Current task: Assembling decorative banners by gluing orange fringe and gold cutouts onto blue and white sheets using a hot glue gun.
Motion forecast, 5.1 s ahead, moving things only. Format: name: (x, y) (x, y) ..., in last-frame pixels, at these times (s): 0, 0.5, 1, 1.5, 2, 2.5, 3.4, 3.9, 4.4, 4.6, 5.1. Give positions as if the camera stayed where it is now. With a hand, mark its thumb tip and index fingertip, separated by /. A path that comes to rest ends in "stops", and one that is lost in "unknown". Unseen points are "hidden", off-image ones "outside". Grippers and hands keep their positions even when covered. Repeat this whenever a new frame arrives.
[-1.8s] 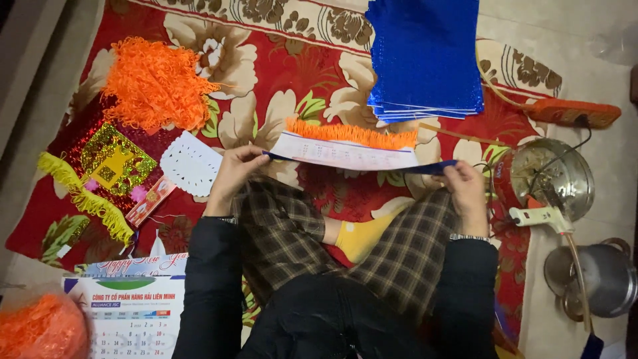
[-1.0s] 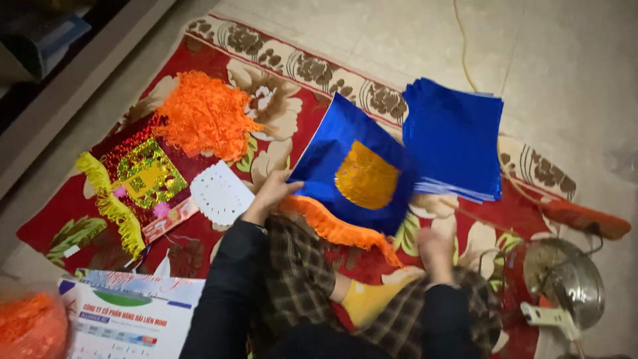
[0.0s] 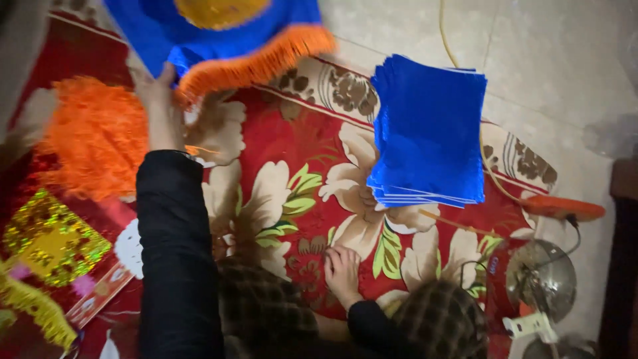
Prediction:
blue banner with gold cutout and orange fringe: (219, 30) (203, 49) (194, 40) stops
left hand: (166, 65)/(156, 56) (158, 79)/(139, 58) (261, 162)/(241, 146) (310, 257)/(300, 226) (307, 288)/(299, 242) (309, 285)/(301, 239) stops
right hand: (327, 259)/(327, 250) (327, 260)/(326, 252) (321, 256)/(321, 251) (315, 269)/(316, 263) (356, 313)/(337, 300) (382, 178)/(379, 179) (362, 170)/(382, 162) (377, 171)/(377, 172) (380, 173)/(383, 173) (380, 171)/(385, 173) (383, 171)/(389, 174)

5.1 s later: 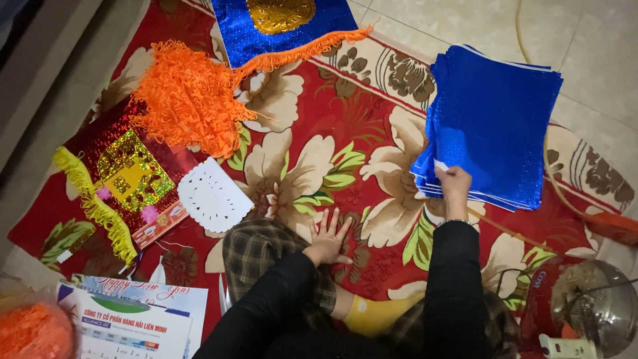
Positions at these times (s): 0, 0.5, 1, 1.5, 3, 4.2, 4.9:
blue foil sheet: (493, 125) (491, 125) (493, 124) (424, 134) (375, 206) (371, 215) (343, 225)
left hand: (350, 262)/(349, 217) (350, 260)/(348, 216) (352, 259)/(350, 215) (353, 261)/(351, 216) (298, 216)/(294, 208) (291, 224)/(288, 218) (194, 214)/(186, 211)
right hand: (436, 168)/(442, 172) (443, 168)/(441, 167) (440, 169)/(443, 165) (397, 223)/(389, 211) (427, 262)/(440, 242) (504, 268)/(503, 268) (509, 301)/(518, 297)

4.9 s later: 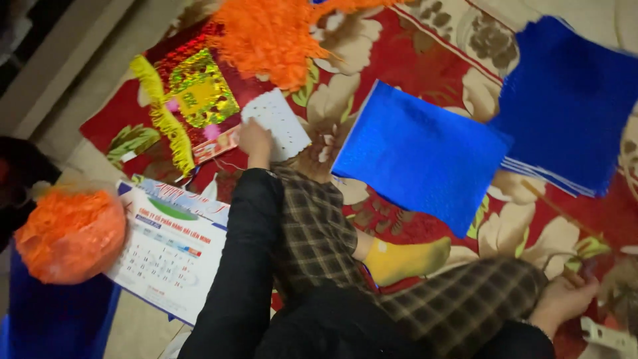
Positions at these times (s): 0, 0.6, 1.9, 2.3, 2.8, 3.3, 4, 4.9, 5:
stack of gold cutouts with white backs: (277, 125) (299, 109) (423, 171) (408, 172) (407, 168) (372, 181) (282, 222) stops
left hand: (266, 129)/(259, 125) (284, 139)/(286, 125) (403, 185)/(403, 175) (383, 177)/(387, 169) (365, 173)/(373, 163) (332, 193)/(336, 176) (248, 243)/(252, 219) stops
right hand: (566, 273)/(578, 270) (437, 233)/(432, 226) (404, 215)/(407, 217) (465, 219)/(466, 216) (504, 215)/(511, 213) (461, 211)/(464, 207) (301, 241)/(306, 219) (314, 233)/(324, 233) (313, 233)/(324, 233)

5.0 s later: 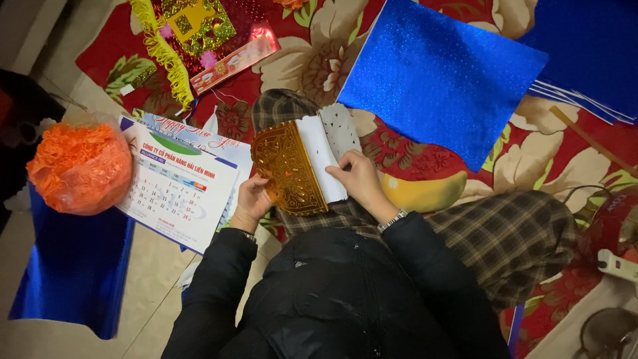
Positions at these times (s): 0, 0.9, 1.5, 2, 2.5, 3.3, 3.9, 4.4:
left hand: (266, 181)/(269, 160) (258, 157)/(245, 138) (267, 154)/(245, 132) (328, 187)/(323, 184) (324, 186)/(323, 187) (326, 185)/(324, 185) (326, 183)/(326, 182) (321, 178)/(321, 175)
right hand: (329, 168)/(341, 169) (344, 201)/(346, 199) (327, 185)/(330, 183) (333, 186)/(333, 184) (332, 187)/(333, 184) (331, 190)/(332, 187) (331, 187)/(333, 184) (336, 181)/(336, 179)

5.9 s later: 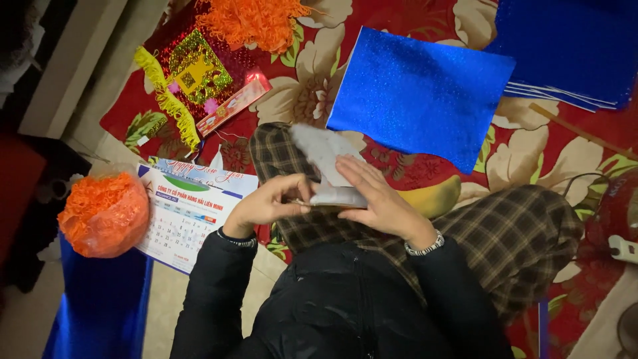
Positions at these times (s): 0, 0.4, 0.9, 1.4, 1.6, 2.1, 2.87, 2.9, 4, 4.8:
stack of gold cutouts with white backs: (329, 175) (326, 193) (327, 189) (323, 169) (314, 164) (311, 157) (310, 156) (311, 156) (269, 144) (259, 136)
single gold cutout with white back: hidden hidden hidden (325, 169) (317, 164) (316, 156) (316, 154) (317, 154) (390, 136) (409, 117)
left hand: (307, 212)/(306, 204) (311, 195)/(320, 182) (307, 175)/(304, 174) (291, 165)/(277, 149) (293, 168)/(286, 157) (277, 156)/(280, 152) (279, 156)/(279, 149) (281, 158)/(281, 149) (246, 162)/(233, 151) (381, 143)/(372, 130)
right hand: (337, 218)/(334, 163) (343, 206)/(340, 181) (347, 196)/(352, 188) (358, 148)/(358, 141) (348, 158)/(355, 138) (301, 194)/(306, 181) (306, 185)/(306, 186) (307, 185)/(307, 187) (416, 146)/(434, 132) (442, 139)/(455, 128)

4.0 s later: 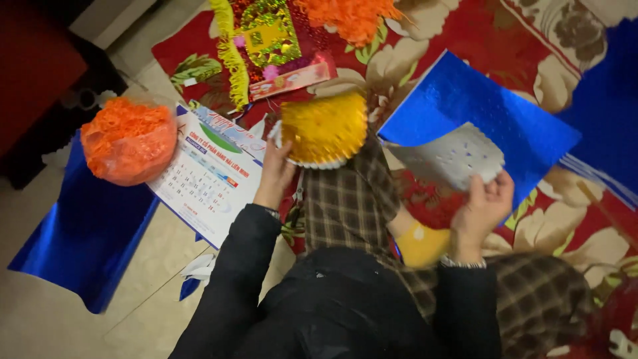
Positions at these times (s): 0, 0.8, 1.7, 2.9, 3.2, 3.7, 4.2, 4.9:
single gold cutout with white back: (451, 160) (470, 148) (480, 178) (505, 132) (492, 133) (488, 135) (481, 156) (502, 179)
left hand: (292, 140)/(281, 126) (434, 164)/(425, 148) (455, 177)/(459, 170) (476, 132)/(479, 126) (465, 134)/(467, 128) (461, 136)/(464, 130) (457, 151)/(463, 144) (478, 170)/(483, 161)
right hand: (474, 177)/(498, 169) (499, 178)/(513, 172) outside outside outside outside outside outside

